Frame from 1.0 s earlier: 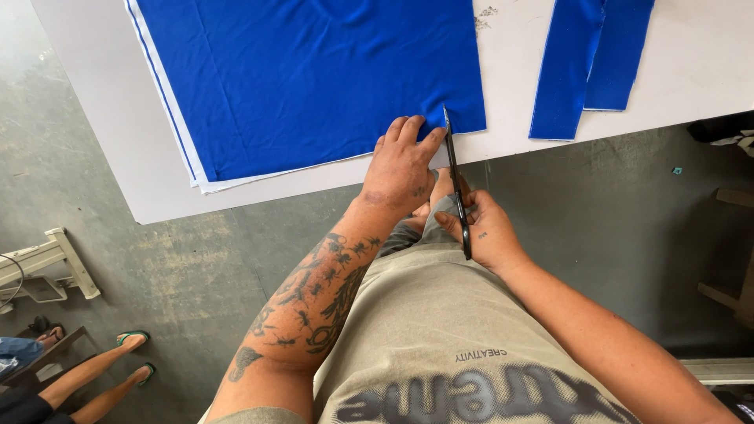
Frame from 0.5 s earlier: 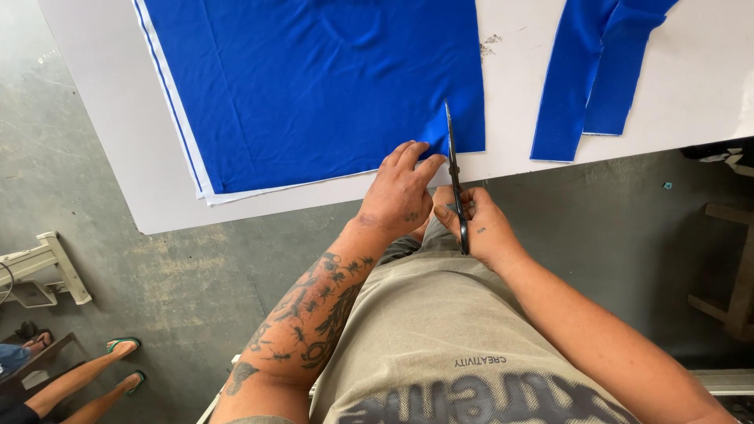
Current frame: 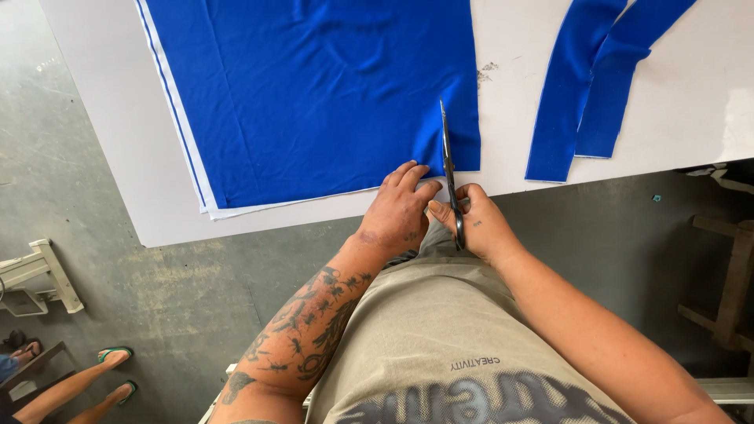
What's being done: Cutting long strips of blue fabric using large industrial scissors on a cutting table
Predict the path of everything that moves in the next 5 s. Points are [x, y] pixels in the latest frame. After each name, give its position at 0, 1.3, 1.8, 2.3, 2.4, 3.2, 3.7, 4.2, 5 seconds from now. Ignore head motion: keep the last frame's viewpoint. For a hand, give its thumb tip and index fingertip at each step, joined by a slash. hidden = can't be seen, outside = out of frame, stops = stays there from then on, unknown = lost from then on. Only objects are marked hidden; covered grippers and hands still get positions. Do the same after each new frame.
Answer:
large black-handled scissors: [449, 168] [442, 112] [440, 91] [438, 80] [438, 63] [431, 19] outside outside outside
left hand: [421, 212]/[438, 186] [416, 214]/[433, 194] [351, 80]/[358, 49] [351, 31]/[341, 8] [353, 35]/[340, 12] [355, 41]/[342, 16] stops
right hand: [428, 202]/[450, 201] [416, 139]/[443, 150] [415, 120]/[442, 133] [415, 108]/[442, 120] [411, 90]/[440, 106] [406, 45]/[435, 66] outside/[432, 32] outside/[430, 10] outside

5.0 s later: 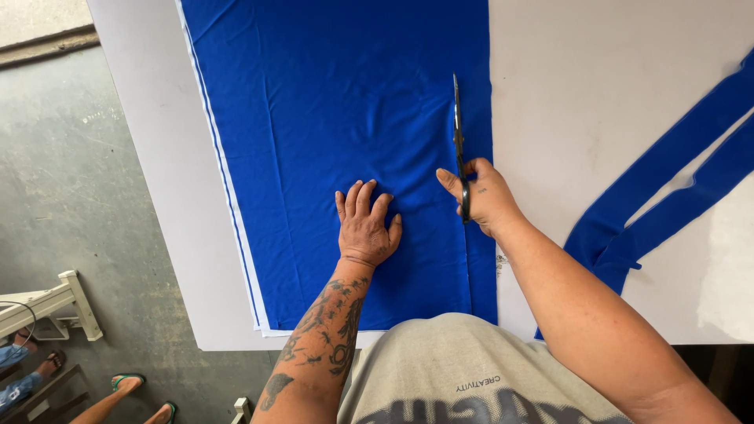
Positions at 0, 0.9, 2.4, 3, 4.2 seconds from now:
large black-handled scissors: [459, 144] [453, 98] [449, 26] [446, 8] hidden
right hand: [436, 166]/[459, 175] [429, 116]/[453, 133] [422, 42]/[447, 57] [417, 20]/[446, 33] [715, 218]/[711, 231]

